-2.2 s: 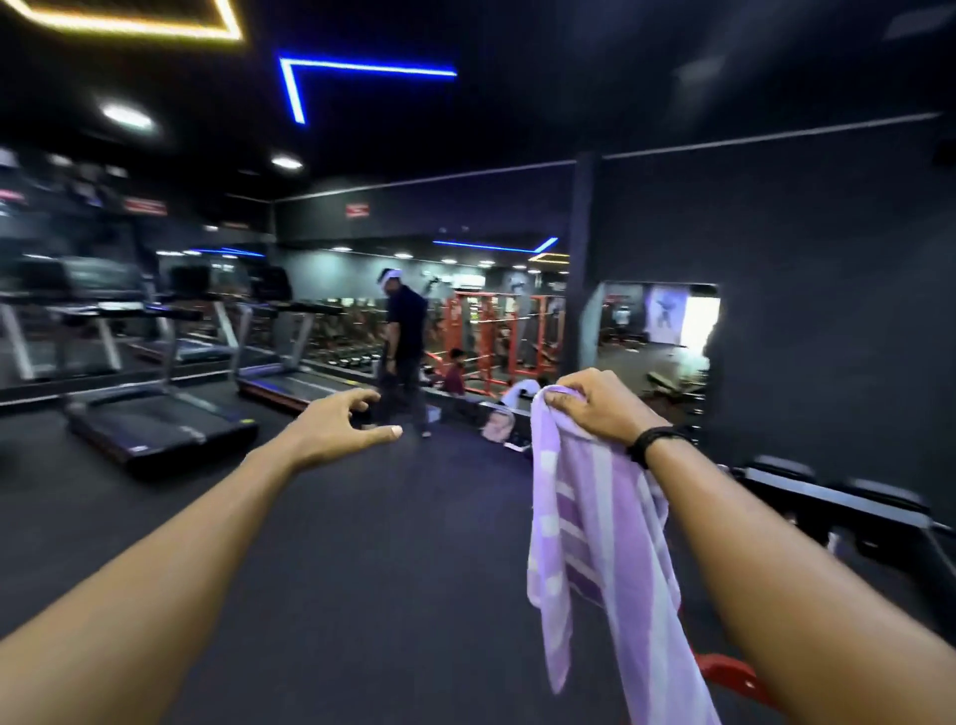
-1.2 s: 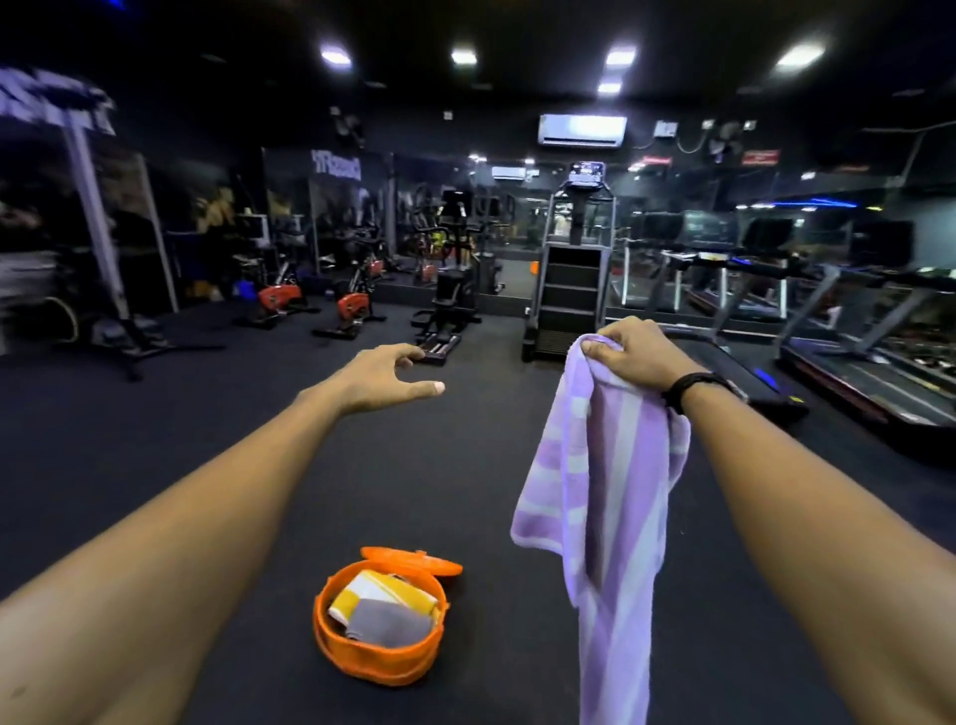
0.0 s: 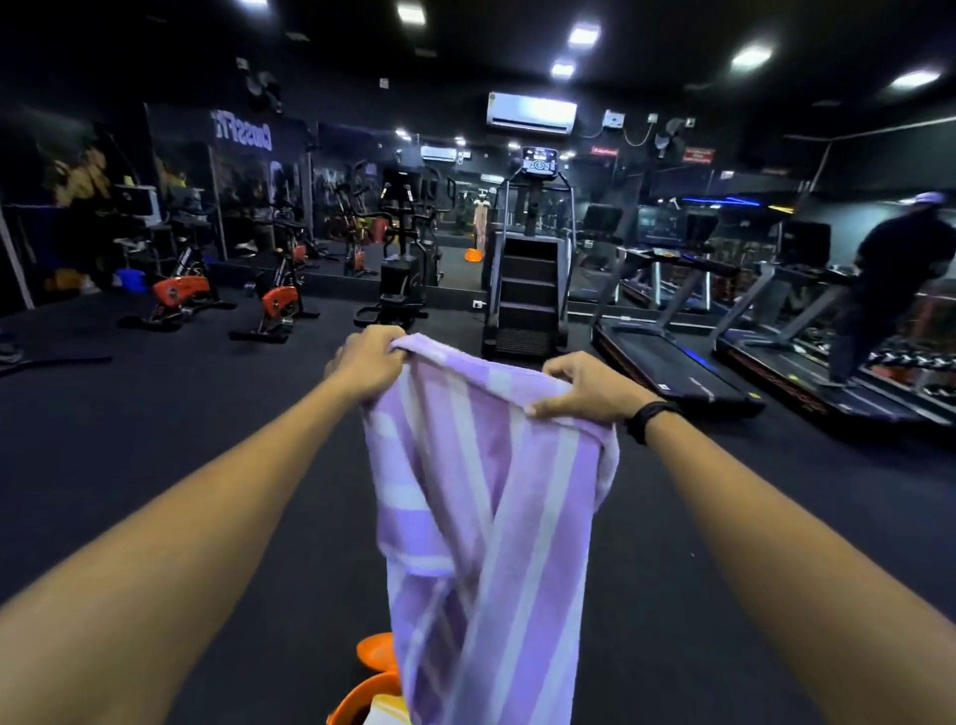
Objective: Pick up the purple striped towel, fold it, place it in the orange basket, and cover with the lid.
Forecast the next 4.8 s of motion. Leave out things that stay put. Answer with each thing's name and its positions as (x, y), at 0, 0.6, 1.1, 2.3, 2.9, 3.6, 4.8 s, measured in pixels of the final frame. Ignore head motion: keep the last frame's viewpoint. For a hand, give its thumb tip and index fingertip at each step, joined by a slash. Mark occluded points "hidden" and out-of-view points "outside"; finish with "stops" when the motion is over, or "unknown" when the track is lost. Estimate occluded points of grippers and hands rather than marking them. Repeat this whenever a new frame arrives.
purple striped towel: (485, 516) (410, 443) (404, 440) (445, 396) (416, 373) (426, 380) (444, 396)
left hand: (403, 347)/(397, 365) (340, 293)/(330, 312) (388, 339)/(404, 331) (356, 333)/(355, 338) (337, 244)/(352, 233) (366, 282)/(366, 282) (372, 309)/(371, 303)
right hand: (526, 415)/(557, 401) (545, 459)/(544, 448) (442, 342)/(449, 340) (501, 308)/(506, 316) (521, 287)/(523, 301) (507, 322)/(515, 325) (539, 340)/(539, 326)

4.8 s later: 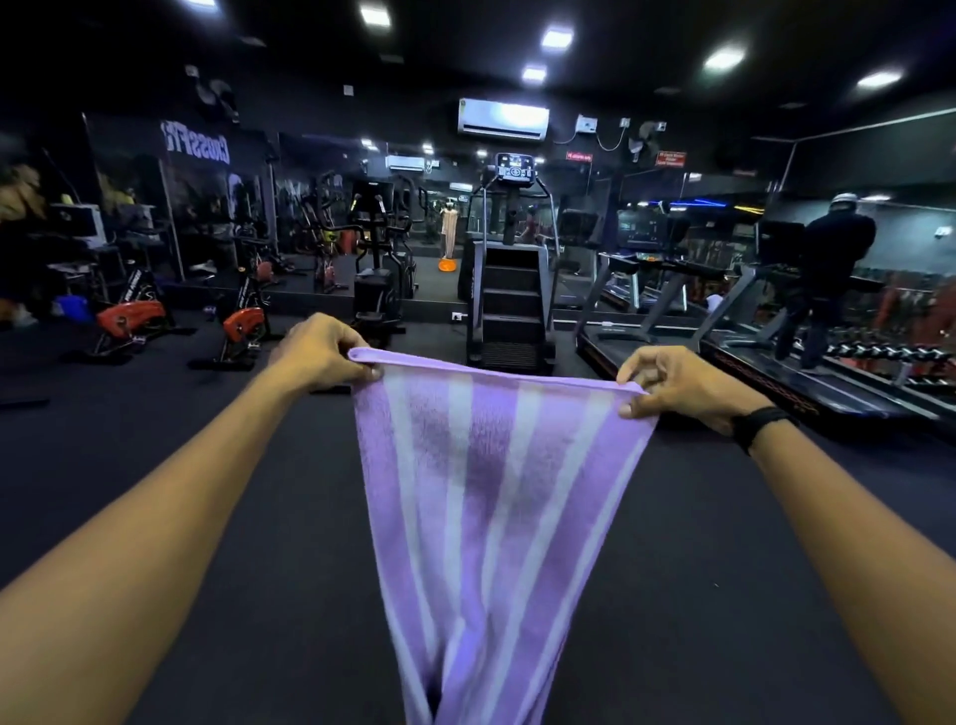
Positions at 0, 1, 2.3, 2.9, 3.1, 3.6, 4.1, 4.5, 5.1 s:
purple striped towel: (490, 508) (494, 515) (489, 535) (497, 577) (490, 555) (580, 554) (562, 525) (541, 515) (484, 516)
left hand: (373, 380)/(372, 371) (418, 409)/(421, 403) (381, 376)/(388, 390) (406, 426)/(405, 425) (406, 431)/(405, 402) (463, 504)/(465, 530) (445, 415)/(450, 419) (414, 362)/(435, 369) (372, 356)/(386, 357)
right hand: (621, 417)/(618, 395) (614, 401)/(593, 391) (615, 420)/(592, 413) (585, 439)/(580, 439) (586, 427)/(577, 425) (581, 352)/(572, 346) (674, 347)/(671, 343) (682, 379)/(673, 370) (607, 399)/(591, 383)

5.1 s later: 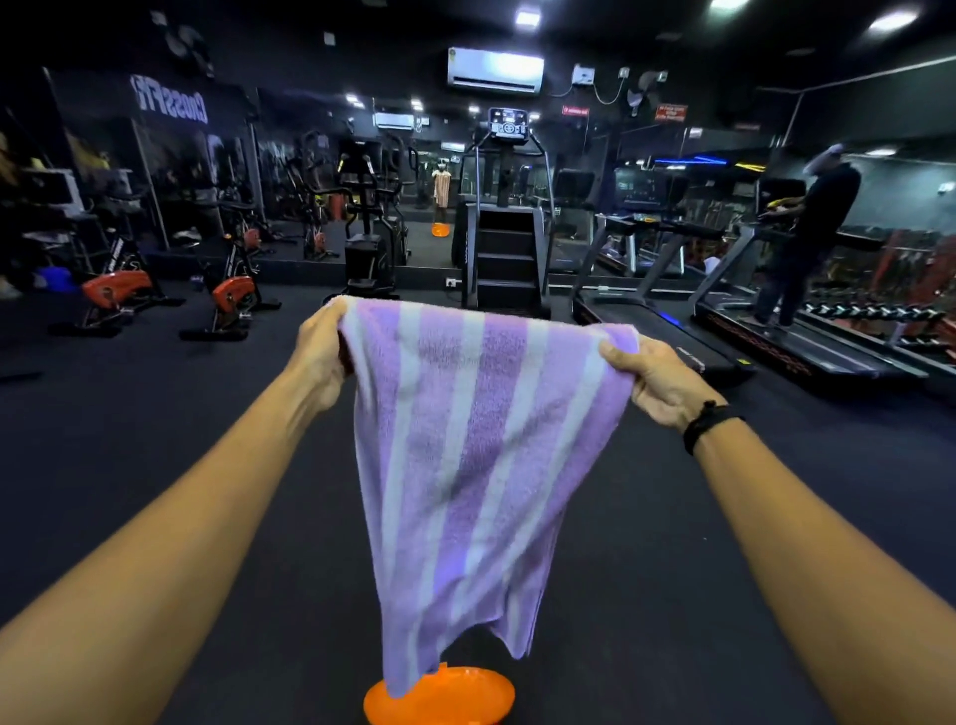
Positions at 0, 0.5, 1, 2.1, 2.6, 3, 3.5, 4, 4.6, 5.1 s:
purple striped towel: (475, 471) (481, 487) (489, 478) (463, 537) (491, 497) (501, 550) (491, 482) (469, 526) (499, 541) (455, 469)
left hand: (357, 312)/(371, 313) (360, 326)/(335, 303) (368, 337)/(355, 295) (363, 374)/(351, 375) (397, 402)/(398, 421) (399, 444)/(391, 431) (395, 432)/(376, 373) (369, 443)/(344, 437) (469, 395)/(476, 423) (449, 419)/(461, 394)
right hand: (598, 350)/(583, 337) (584, 354)/(573, 322) (601, 346)/(597, 317) (581, 412)/(602, 406) (595, 412)/(580, 403) (593, 444)/(581, 423) (588, 415)/(614, 367) (595, 452)/(601, 439) (472, 428)/(482, 420) (507, 450)/(517, 372)

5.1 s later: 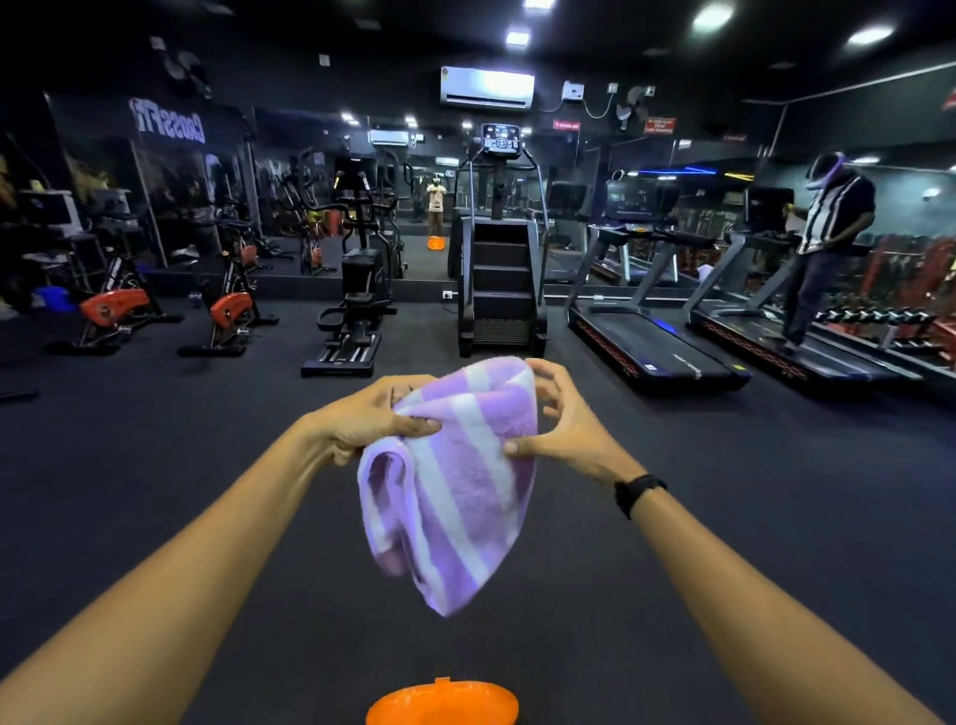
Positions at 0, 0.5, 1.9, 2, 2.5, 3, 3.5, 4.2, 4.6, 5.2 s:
purple striped towel: (451, 475) (459, 451) (452, 529) (461, 521) (465, 515) (455, 532) (439, 508) (459, 490) (471, 476) (492, 484)
left hand: (444, 426)/(456, 403) (337, 399)/(344, 380) (433, 473)/(439, 460) (436, 478)/(428, 460) (434, 486)/(444, 478) (419, 458)/(414, 450) (409, 449)/(414, 456) (433, 488)/(420, 471) (405, 434)/(410, 441) (396, 467)/(389, 496)
right hand: (500, 456)/(510, 381) (560, 447)/(553, 423) (488, 481)/(481, 476) (499, 475)/(489, 464) (511, 436)/(483, 448) (492, 493)/(540, 430) (467, 522)/(532, 422) (540, 420)/(482, 449) (517, 443)/(508, 456) (528, 440)/(524, 457)

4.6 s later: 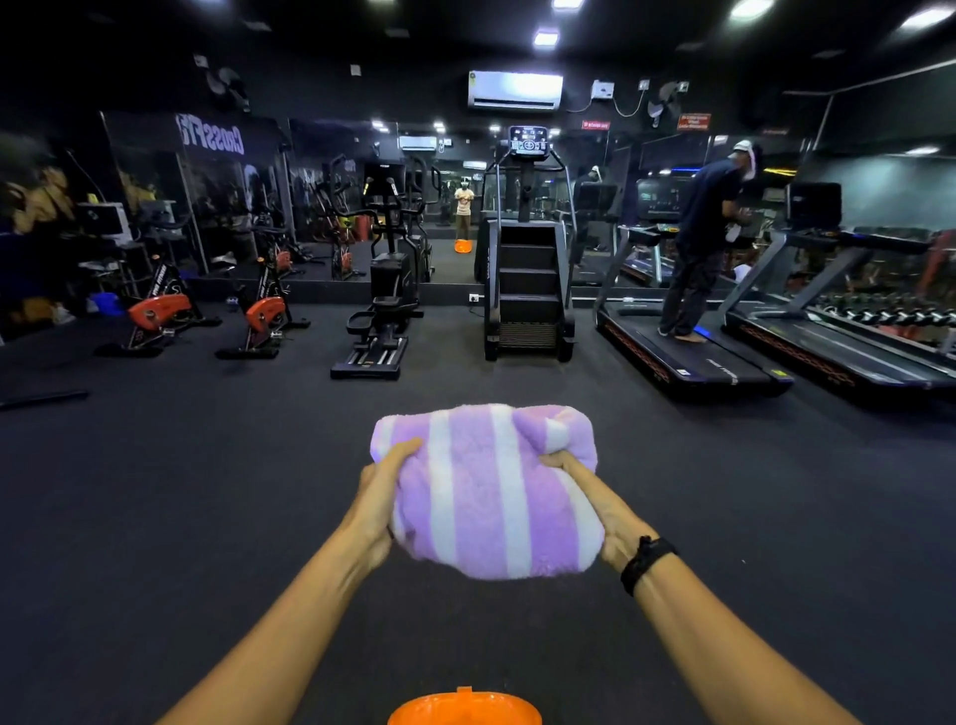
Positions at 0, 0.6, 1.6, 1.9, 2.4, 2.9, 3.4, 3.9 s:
purple striped towel: (490, 490) (513, 498) outside outside outside outside outside outside
left hand: (423, 445)/(428, 453) (414, 478)/(407, 507) outside outside outside outside outside outside
right hand: (539, 457)/(529, 471) (551, 454)/(547, 470) outside outside outside outside outside (520, 697)/outside

